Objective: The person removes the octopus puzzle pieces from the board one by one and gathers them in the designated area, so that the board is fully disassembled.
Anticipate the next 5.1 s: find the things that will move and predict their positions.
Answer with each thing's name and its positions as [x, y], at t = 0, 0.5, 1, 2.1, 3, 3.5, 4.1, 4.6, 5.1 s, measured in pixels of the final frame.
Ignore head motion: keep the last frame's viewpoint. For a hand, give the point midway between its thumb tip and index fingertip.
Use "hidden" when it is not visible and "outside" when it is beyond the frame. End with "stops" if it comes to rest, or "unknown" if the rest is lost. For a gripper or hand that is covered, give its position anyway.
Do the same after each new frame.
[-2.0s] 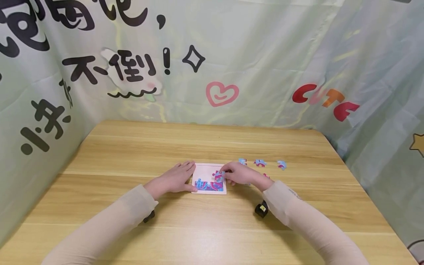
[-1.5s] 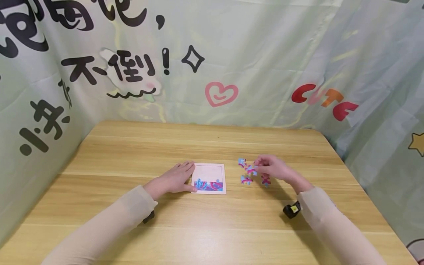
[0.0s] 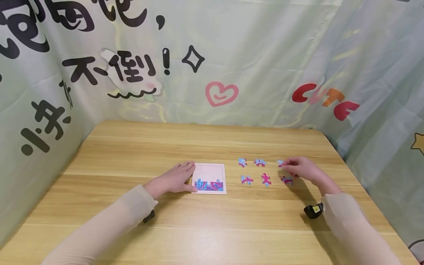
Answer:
blue corner puzzle piece: [199, 185] [199, 185] [199, 185] [200, 184] [200, 183] [218, 184] [246, 196] [250, 202] [250, 202]
right hand: [286, 168] [245, 167] [213, 178] [205, 183] [205, 180] [223, 180] [253, 193] [255, 199] [247, 188]

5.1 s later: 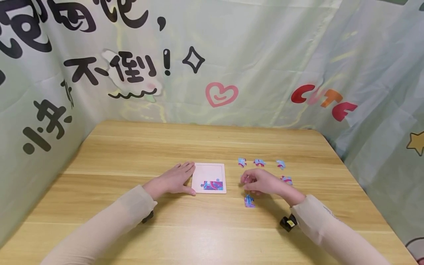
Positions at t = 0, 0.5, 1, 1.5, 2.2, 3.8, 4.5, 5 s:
purple and blue edge puzzle piece: [208, 185] [208, 185] [208, 186] [208, 185] [208, 185] [273, 201] stops
right hand: [246, 188] [220, 185] [216, 185] [216, 185] [217, 183] [280, 197] [246, 177] [224, 183]

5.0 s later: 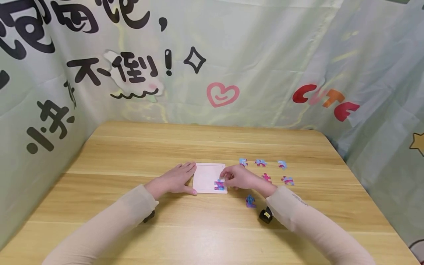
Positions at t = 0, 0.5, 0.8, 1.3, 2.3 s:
purple and blue corner puzzle piece: [219, 185] [220, 185] [219, 184] [220, 184] [270, 187]
right hand: [225, 183] [223, 184] [224, 182] [224, 181] [273, 182]

